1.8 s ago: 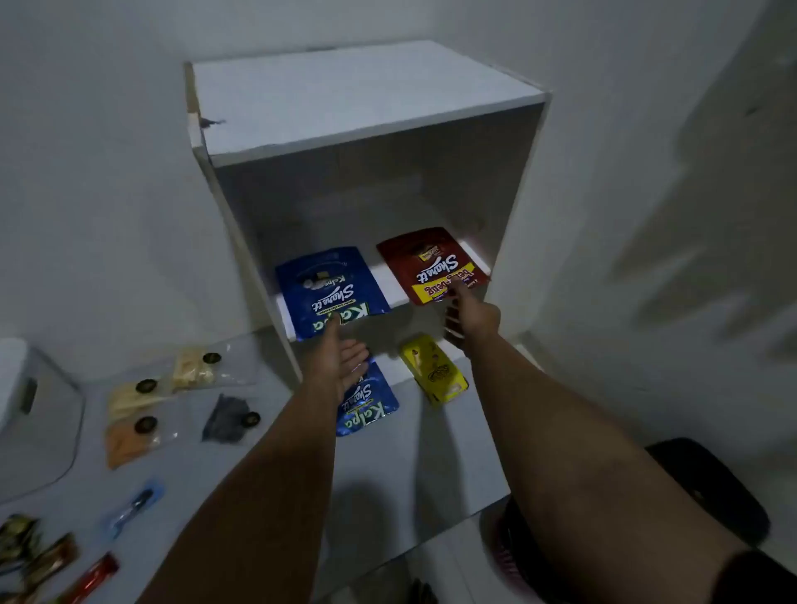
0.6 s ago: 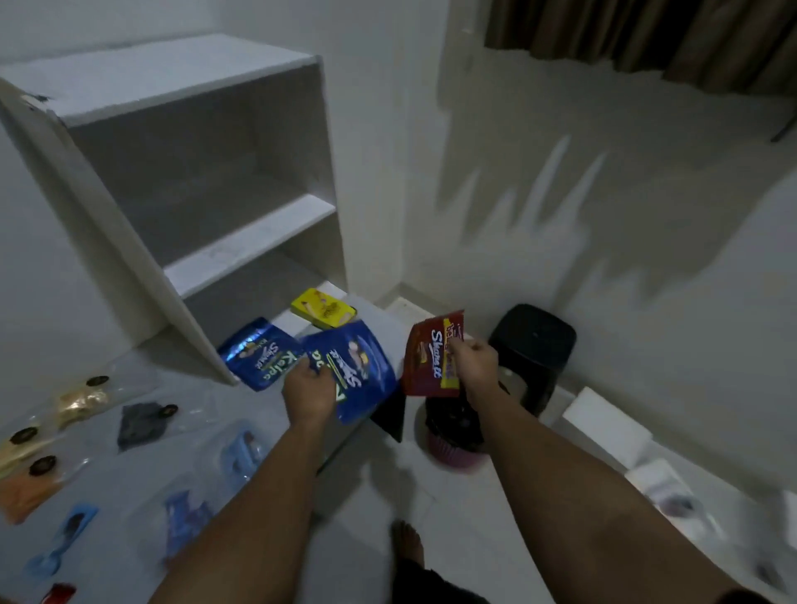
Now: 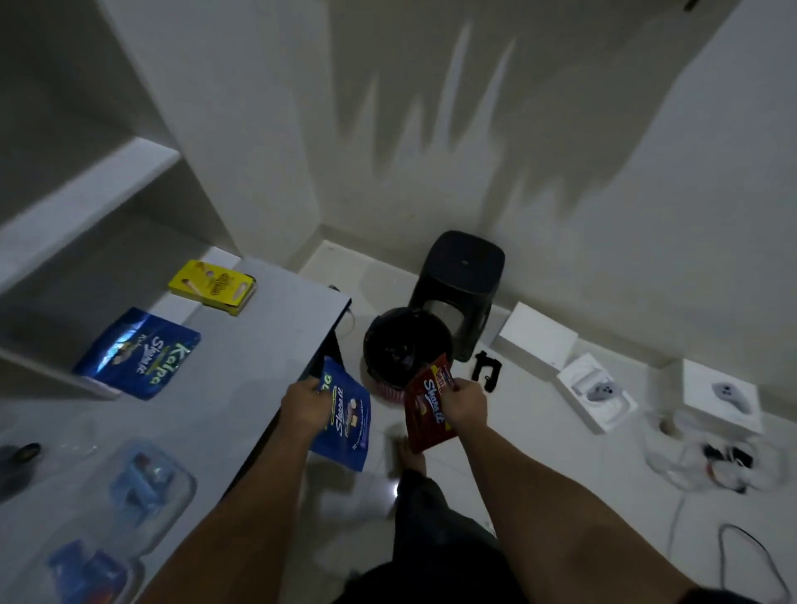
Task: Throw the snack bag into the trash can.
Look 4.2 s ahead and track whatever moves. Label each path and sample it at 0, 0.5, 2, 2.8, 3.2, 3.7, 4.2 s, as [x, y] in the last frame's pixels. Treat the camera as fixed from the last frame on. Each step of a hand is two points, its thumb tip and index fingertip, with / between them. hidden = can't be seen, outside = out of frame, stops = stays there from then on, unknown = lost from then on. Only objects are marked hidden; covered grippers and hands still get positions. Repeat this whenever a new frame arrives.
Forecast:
blue Kalpa snack pouch: [342, 415] [392, 327] hidden hidden hidden hidden hidden
red Share It snack pouch: [428, 405] [430, 361] [394, 370] stops
blue Kalpa snack pouch: [138, 352] [138, 352] [138, 352] [141, 348] [154, 345] [142, 353] [221, 359]
yellow snack pack: [213, 285] [213, 285] [213, 285] [212, 285] [217, 286] [221, 301] [311, 323]
left hand: [322, 397]/[327, 406] [375, 327]/[380, 333] [164, 363]/[166, 368] [154, 366]/[130, 390] [161, 372]/[156, 377] [147, 376]/[146, 375] [201, 384]/[215, 383]
right hand: [449, 390]/[440, 393] [444, 325]/[437, 331] [276, 284]/[280, 287] [208, 287]/[235, 274] [215, 293]/[238, 281] [230, 307]/[242, 306] [315, 338]/[325, 336]

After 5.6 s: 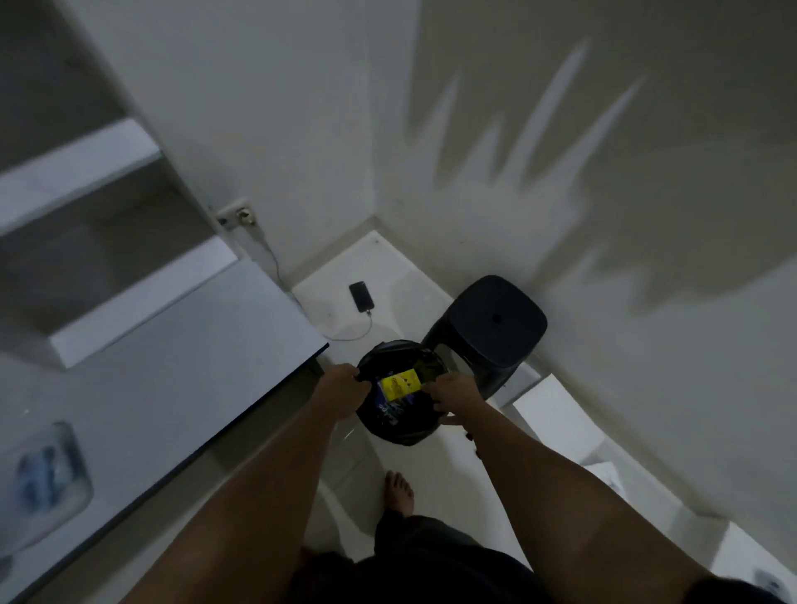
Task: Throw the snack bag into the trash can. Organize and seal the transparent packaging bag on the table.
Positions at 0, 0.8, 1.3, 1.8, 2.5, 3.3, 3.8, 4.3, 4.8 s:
left hand: [365, 383]/[358, 378] [19, 569]/[20, 553] outside outside outside outside outside outside outside
right hand: [424, 388]/[428, 390] [156, 485]/[162, 480] outside outside outside outside outside outside outside

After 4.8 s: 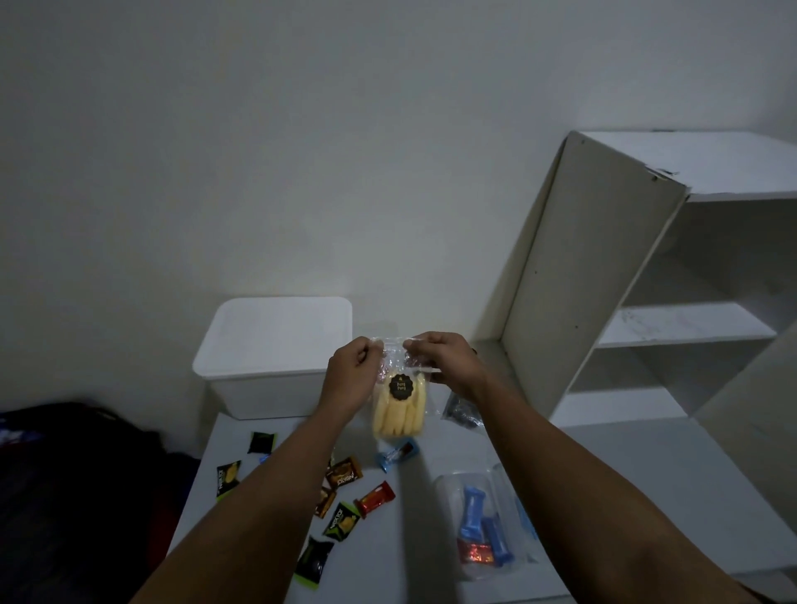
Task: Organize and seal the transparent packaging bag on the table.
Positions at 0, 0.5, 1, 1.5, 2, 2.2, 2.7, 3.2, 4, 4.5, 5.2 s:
small clear bag of long yellow sticks: [400, 396] [383, 405] [377, 399] [370, 391] [374, 394] [377, 394] [392, 393] [397, 396] [400, 398] [396, 397] [392, 392]
left hand: [377, 344]/[382, 363] [364, 352]/[368, 370] [359, 351]/[365, 363] [363, 345]/[365, 354] [377, 347]/[378, 356] [379, 348]/[380, 358] [382, 350]/[385, 363] [383, 355]/[386, 368] [377, 348]/[386, 370] [381, 349]/[390, 368] [366, 352]/[366, 369]
right hand: [405, 345]/[405, 350] [387, 354]/[385, 358] [387, 352]/[385, 354] [397, 352]/[394, 353] [407, 349]/[402, 350] [409, 349]/[406, 352] [405, 352]/[400, 355] [407, 350]/[404, 354] [409, 354]/[409, 358] [400, 354]/[401, 362] [388, 351]/[388, 356]

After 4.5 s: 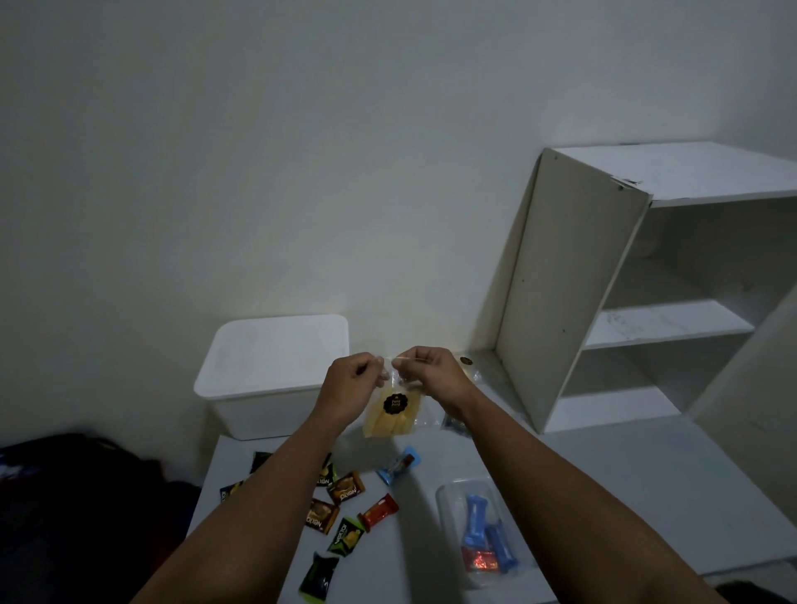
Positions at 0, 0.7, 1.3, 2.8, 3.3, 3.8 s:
small clear bag of long yellow sticks: [394, 406] [389, 401] [372, 399] stops
left hand: [376, 359]/[386, 376] [362, 362]/[363, 378] [354, 356]/[364, 370] [353, 357]/[353, 376] [369, 365]/[369, 381] [366, 368]/[366, 385]
right hand: [395, 362]/[396, 370] [383, 360]/[383, 365] [368, 359]/[358, 365] [368, 370]/[366, 368] [378, 375]/[376, 371] [382, 380]/[377, 381]

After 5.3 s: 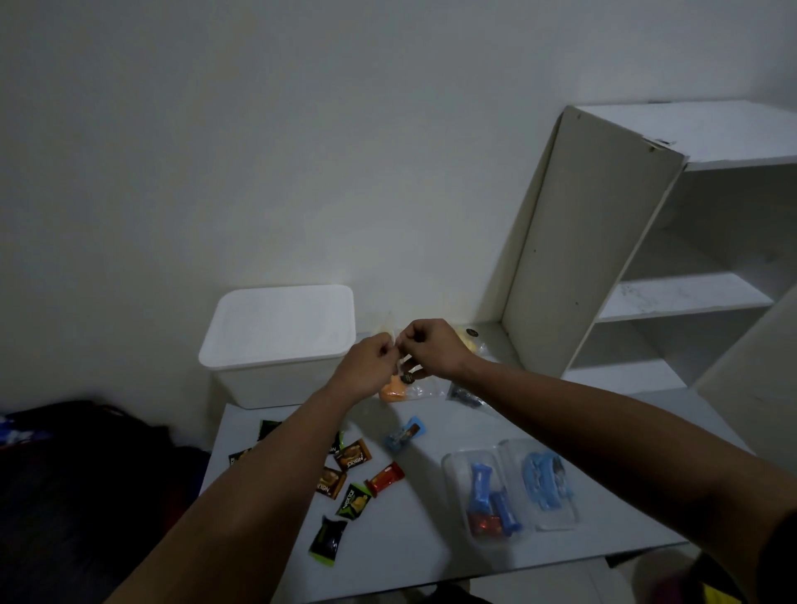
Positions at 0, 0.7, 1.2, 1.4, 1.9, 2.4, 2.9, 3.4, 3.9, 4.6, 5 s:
small clear bag of long yellow sticks: [396, 364] [396, 366] [409, 357] [411, 350] [377, 324] stops
larger clear bag of short yellow snacks: [468, 339] [468, 339] [468, 339] [468, 339] [468, 339] [468, 339] [458, 338] [458, 327] [429, 365] [374, 396] [387, 403]
left hand: [393, 349]/[390, 364] [381, 344]/[387, 339] [397, 334]/[403, 335] [397, 326]/[399, 326] [380, 321]/[370, 315] [422, 338]/[420, 328] [455, 341]/[451, 338] [448, 311]/[451, 316] [398, 327]/[411, 338] [367, 358]/[357, 381] [364, 351]/[369, 365]
right hand: [403, 340]/[401, 349] [406, 352]/[401, 351] [423, 339]/[426, 330] [424, 341]/[419, 341] [390, 324]/[392, 325] [461, 317]/[461, 308] [492, 340]/[501, 334] [462, 310]/[467, 307] [414, 331]/[410, 332] [400, 348]/[401, 355] [396, 348]/[395, 356]

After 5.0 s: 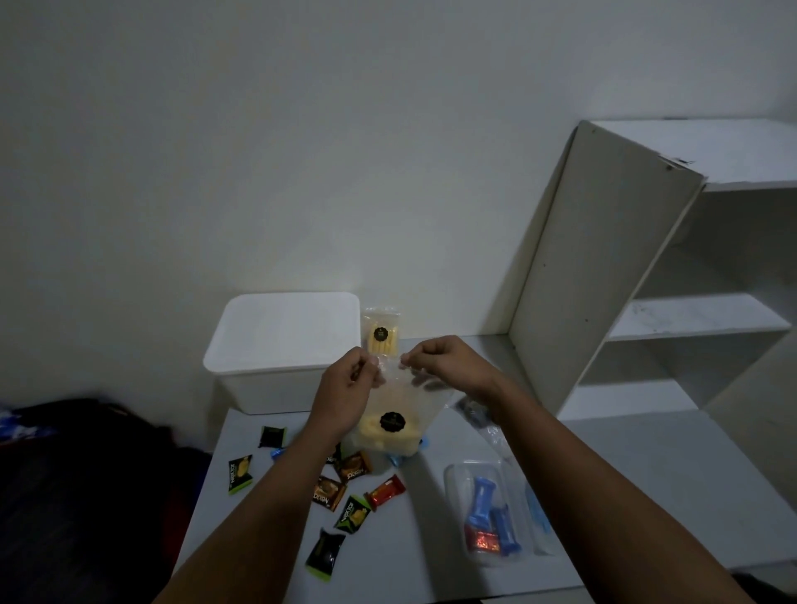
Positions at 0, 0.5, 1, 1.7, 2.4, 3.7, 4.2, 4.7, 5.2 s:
larger clear bag of short yellow snacks: [394, 415] [389, 421] [391, 415] [394, 403] [399, 403] [393, 413] [389, 405] [377, 412] [372, 418]
left hand: [372, 361]/[377, 375] [378, 367]/[381, 386] [382, 359]/[389, 369] [378, 355]/[385, 362] [370, 355]/[387, 367] [371, 358]/[381, 371] [376, 353]/[389, 365] [364, 352]/[376, 368] [362, 363]/[371, 376]
right hand: [404, 359]/[403, 367] [400, 372]/[404, 378] [406, 364]/[407, 370] [424, 353]/[426, 360] [424, 349]/[421, 356] [406, 364]/[409, 369] [403, 364]/[405, 369] [389, 364]/[395, 373] [386, 368]/[390, 377]

